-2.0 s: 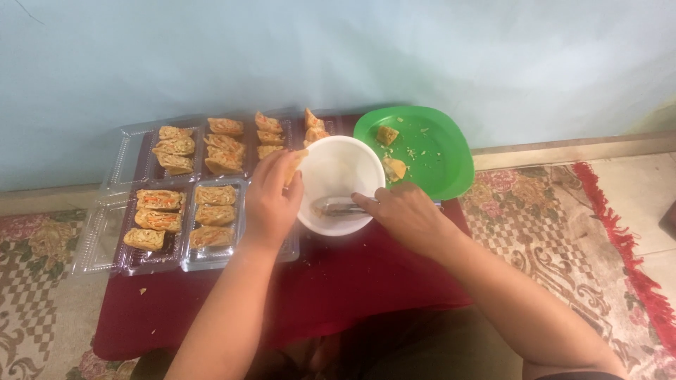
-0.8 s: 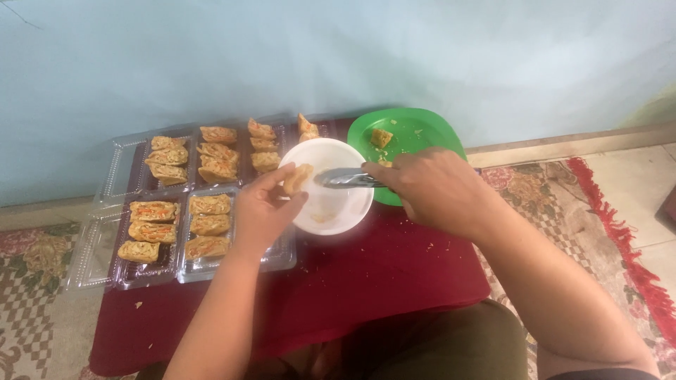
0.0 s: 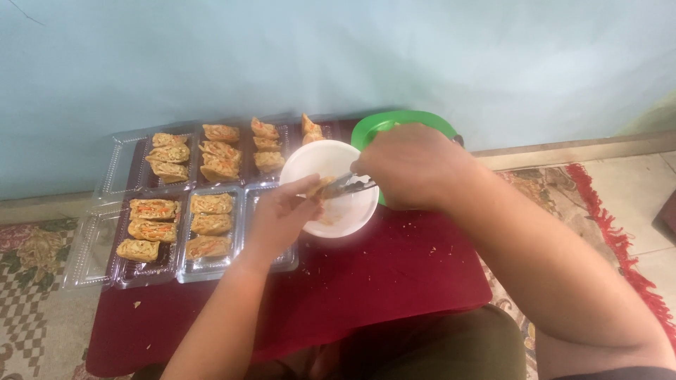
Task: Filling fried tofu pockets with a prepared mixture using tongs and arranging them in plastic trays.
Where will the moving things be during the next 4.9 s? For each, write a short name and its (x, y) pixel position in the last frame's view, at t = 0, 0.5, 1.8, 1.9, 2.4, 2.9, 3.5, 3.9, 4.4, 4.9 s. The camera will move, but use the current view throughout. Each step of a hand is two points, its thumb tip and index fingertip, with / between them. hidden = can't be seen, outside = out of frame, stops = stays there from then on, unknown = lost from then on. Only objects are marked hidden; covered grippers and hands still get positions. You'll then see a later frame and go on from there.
stuffed fried tofu pocket: (321, 190) (326, 195) (295, 171) (296, 172) (298, 175) (308, 180) (313, 182) (312, 183) (311, 182) (302, 175)
metal tongs: (358, 184) (363, 173) (371, 200) (370, 198) (365, 200) (377, 198) (366, 209) (361, 215) (356, 207) (353, 201)
left hand: (317, 203)/(315, 177) (312, 203)/(319, 179) (304, 185)/(292, 162) (302, 185)/(293, 163) (309, 186)/(301, 169) (312, 190)/(309, 176) (316, 191)/(314, 178) (316, 190)/(313, 177) (317, 190)/(313, 176) (311, 188)/(301, 168)
right hand: (399, 174)/(381, 184) (408, 177)/(380, 171) (398, 208)/(370, 196) (399, 209)/(374, 197) (384, 209)/(371, 197) (417, 206)/(381, 197) (398, 201)/(377, 208) (394, 210)/(365, 206) (381, 207)/(349, 197) (379, 200)/(348, 193)

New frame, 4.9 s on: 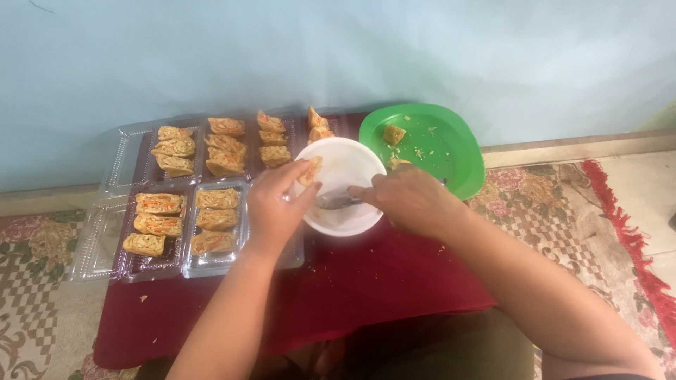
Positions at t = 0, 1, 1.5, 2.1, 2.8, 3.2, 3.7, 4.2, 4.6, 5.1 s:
stuffed fried tofu pocket: (309, 171) (315, 180) (318, 185) (318, 184) (317, 181) (315, 184) (317, 180) (314, 173) stops
metal tongs: (361, 198) (378, 176) (384, 176) (390, 173) (383, 182) (377, 181) (384, 182) (387, 169) (383, 171) (375, 180)
left hand: (318, 184)/(309, 164) (321, 200)/(314, 163) (315, 202)/(315, 169) (315, 200)/(314, 168) (319, 200)/(313, 164) (320, 203)/(313, 167) (319, 200)/(312, 166) stops
right hand: (388, 199)/(357, 191) (401, 184)/(370, 175) (408, 187)/(373, 166) (419, 190)/(387, 161) (407, 191)/(385, 183) (401, 192)/(383, 185) (407, 195)/(384, 182) (411, 179)/(383, 154) (403, 185)/(379, 162) (396, 190)/(372, 176)

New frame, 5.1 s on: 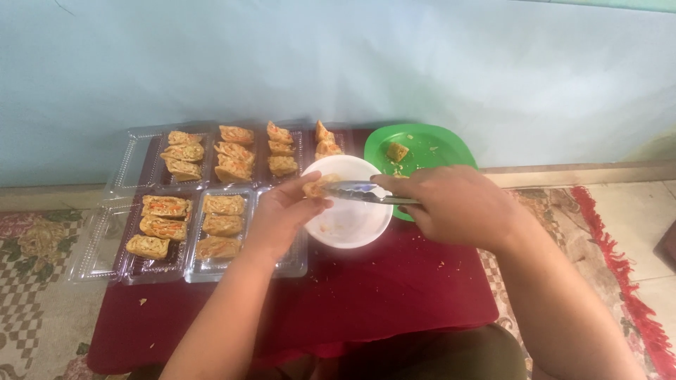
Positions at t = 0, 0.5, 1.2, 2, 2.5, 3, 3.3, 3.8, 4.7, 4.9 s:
stuffed fried tofu pocket: (320, 187) (320, 198) (312, 175) (320, 180) (323, 181) (323, 183) (323, 183) (322, 181) stops
metal tongs: (384, 193) (386, 200) (386, 231) (381, 209) (383, 213) (393, 237) (384, 240) (385, 237) (380, 188) (381, 190)
left hand: (325, 207)/(319, 174) (328, 217)/(325, 182) (319, 189)/(306, 165) (321, 190)/(315, 169) (321, 193)/(318, 170) (322, 194)/(318, 173) (320, 194)/(318, 173) (319, 192)/(316, 171) (323, 192)/(317, 170) (322, 197)/(317, 172)
right hand: (405, 204)/(381, 190) (409, 211)/(382, 195) (411, 239)/(379, 222) (398, 228)/(373, 199) (407, 228)/(377, 206) (421, 250)/(391, 231) (413, 252)/(384, 224) (416, 250)/(386, 228) (406, 200)/(381, 188) (405, 202)/(377, 182)

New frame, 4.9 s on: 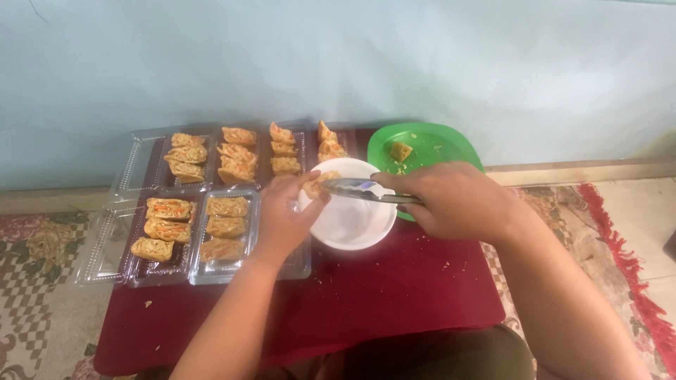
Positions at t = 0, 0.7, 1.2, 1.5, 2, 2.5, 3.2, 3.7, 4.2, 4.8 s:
metal tongs: (383, 191) (394, 192) (394, 191) (396, 192) (402, 205) (402, 207) (396, 194) (392, 217) (386, 215) (385, 187)
right hand: (407, 203)/(380, 183) (411, 212)/(385, 181) (413, 213)/(390, 179) (409, 215)/(388, 176) (412, 216)/(384, 190) (410, 218)/(385, 194) (421, 218)/(390, 172) (416, 226)/(383, 216) (417, 220)/(383, 217) (401, 194)/(375, 177)

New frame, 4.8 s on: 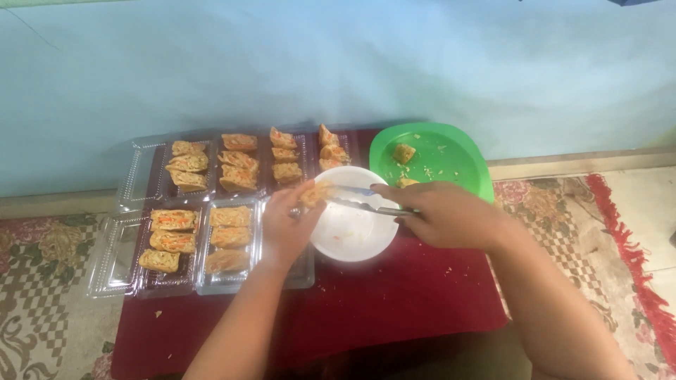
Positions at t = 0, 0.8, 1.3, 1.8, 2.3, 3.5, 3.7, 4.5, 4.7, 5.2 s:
metal tongs: (386, 202) (401, 214) (394, 219) (390, 183) (386, 185) (396, 205) (388, 222) (381, 196) (378, 191) (384, 179)
right hand: (402, 209)/(375, 190) (433, 229)/(396, 207) (425, 226)/(392, 226) (420, 198)/(390, 192) (419, 204)/(393, 196) (432, 213)/(399, 210) (427, 227)/(392, 224) (412, 212)/(387, 196) (394, 206)/(377, 196) (422, 191)/(387, 164)

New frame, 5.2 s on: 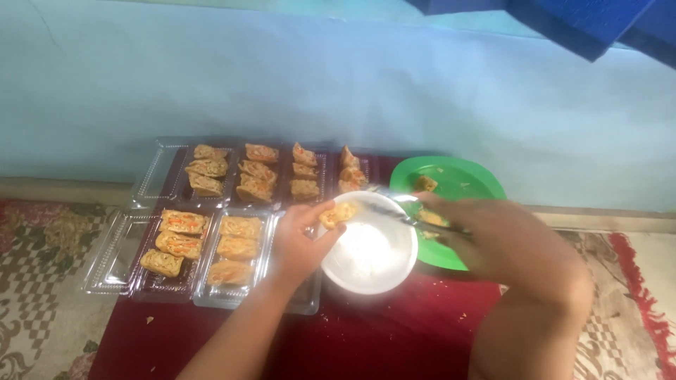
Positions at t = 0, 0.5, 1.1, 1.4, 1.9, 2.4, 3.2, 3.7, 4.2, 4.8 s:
stuffed fried tofu pocket: (337, 214) (327, 209) (324, 204) (349, 228) (342, 244) (345, 254) (341, 252) (342, 244) stops
metal tongs: (413, 211) (430, 218) (413, 263) (437, 287) stops
left hand: (341, 228)/(332, 205) (335, 222)/(321, 200) (338, 219)/(322, 195) (357, 244)/(355, 214) (346, 264)/(354, 239) (349, 271)/(355, 245) (350, 274)/(355, 239) (344, 266)/(348, 228) stops
right hand: (449, 230)/(412, 196) (430, 232)/(415, 200) (392, 244)/(373, 193) (358, 267)/(354, 208) (340, 263)/(341, 231) (341, 267)/(343, 247) (342, 264)/(345, 251) (346, 258)/(356, 249) (346, 257)/(348, 242) (345, 259)/(346, 245)

